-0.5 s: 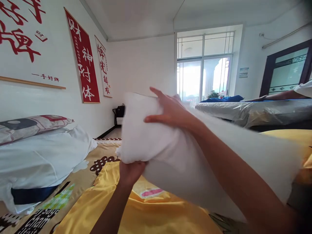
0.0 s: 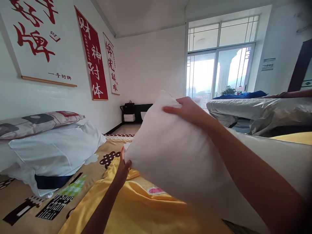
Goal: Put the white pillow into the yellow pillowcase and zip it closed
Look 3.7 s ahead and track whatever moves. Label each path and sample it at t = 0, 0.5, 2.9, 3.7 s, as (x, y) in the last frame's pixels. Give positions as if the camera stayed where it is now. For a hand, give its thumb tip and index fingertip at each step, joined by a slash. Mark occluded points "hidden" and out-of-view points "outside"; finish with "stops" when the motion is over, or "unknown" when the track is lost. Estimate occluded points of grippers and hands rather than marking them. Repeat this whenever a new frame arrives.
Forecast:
white pillow: (205, 162) (207, 166) (210, 172) (214, 166)
yellow pillowcase: (141, 208) (141, 208) (141, 208) (112, 182)
left hand: (131, 158)/(126, 146) (148, 161)/(145, 152) (136, 171)/(141, 173) (142, 168)/(141, 166)
right hand: (161, 110)/(169, 113) (162, 128)/(168, 134) (144, 183)/(138, 176) (138, 199)/(140, 172)

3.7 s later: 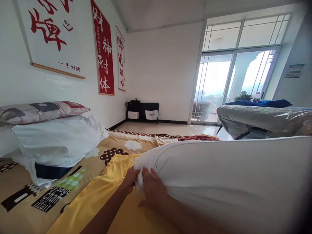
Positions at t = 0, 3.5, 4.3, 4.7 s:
white pillow: (229, 182) (194, 175) (202, 196) (206, 195)
yellow pillowcase: (110, 192) (124, 161) (110, 186) (130, 204)
left hand: (143, 171)/(143, 167) (129, 172)/(133, 171) (135, 176)/(137, 172) (129, 181)/(131, 170)
right hand: (136, 203)/(141, 175) (143, 177)/(139, 175) (131, 215)/(126, 204) (148, 184)/(136, 176)

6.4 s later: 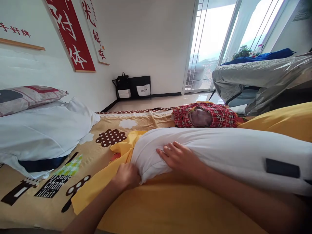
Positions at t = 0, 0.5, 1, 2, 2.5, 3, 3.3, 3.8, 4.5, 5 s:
white pillow: (224, 155) (230, 138) (224, 165) (226, 170) (250, 171) (264, 181) (269, 183) (261, 193) (240, 181) (230, 175)
yellow pillowcase: (151, 201) (158, 195) (126, 188) (119, 186) (116, 193) (117, 198) (116, 203) (121, 198) (113, 174) (114, 172)
left hand: (137, 174)/(136, 180) (158, 173)/(157, 175) (155, 167)/(150, 174) (136, 134)/(137, 132) (140, 128)/(140, 131) (142, 127)/(143, 130) (143, 123)/(145, 120) (161, 128)/(167, 125) (184, 139)/(186, 138) (158, 136)/(157, 135)
right hand: (164, 155)/(158, 151) (149, 143)/(151, 147) (175, 192)/(165, 189) (167, 143)/(167, 135) (165, 159)/(163, 149) (160, 172)/(155, 157) (163, 177)/(153, 159) (160, 157)/(160, 151) unknown

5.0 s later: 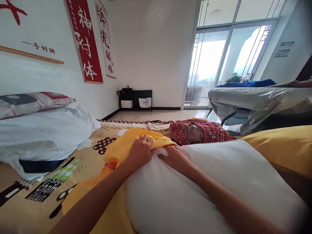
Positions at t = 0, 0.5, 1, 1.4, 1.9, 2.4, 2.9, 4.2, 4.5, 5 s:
white pillow: (212, 187) (212, 183) (211, 185) (210, 182) (217, 187) (220, 193) (193, 191) (200, 186) (198, 188) (205, 193)
yellow pillowcase: (110, 175) (115, 174) (116, 175) (116, 175) (114, 177) (111, 170) (111, 160) (121, 152) (120, 155) (121, 163)
left hand: (152, 146)/(151, 145) (162, 150)/(162, 147) (133, 131)/(132, 136) (126, 126)/(129, 128) (152, 121)/(149, 128) (152, 147)/(154, 145) (147, 144)/(149, 145) (158, 151)/(163, 145) (167, 149)/(167, 148) (179, 155)/(181, 152)
right hand: (160, 155)/(162, 150) (163, 157)/(161, 153) (161, 158)/(157, 154) (164, 164)/(161, 165) (164, 160)/(162, 159) (169, 170)/(164, 151) (182, 162)/(183, 156) (183, 161)/(184, 142) (182, 159)/(192, 161) (190, 154)/(191, 153)

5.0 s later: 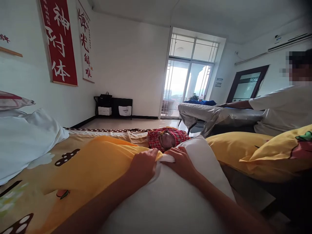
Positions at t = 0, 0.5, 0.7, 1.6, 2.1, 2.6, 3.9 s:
white pillow: (173, 192) (172, 193) (172, 190) (170, 189) (169, 189) (176, 177) (159, 171)
yellow pillowcase: (95, 175) (77, 196) (75, 199) (86, 203) (87, 211) (83, 169) (105, 164)
left hand: (153, 160)/(155, 158) (109, 198)/(111, 198) (113, 217)/(104, 221) (156, 211)/(150, 214) (115, 172)/(116, 168) (125, 139)/(130, 136) (64, 164)/(61, 145)
right hand: (163, 158)/(164, 157) outside/(137, 226) (156, 219)/(140, 208) unknown

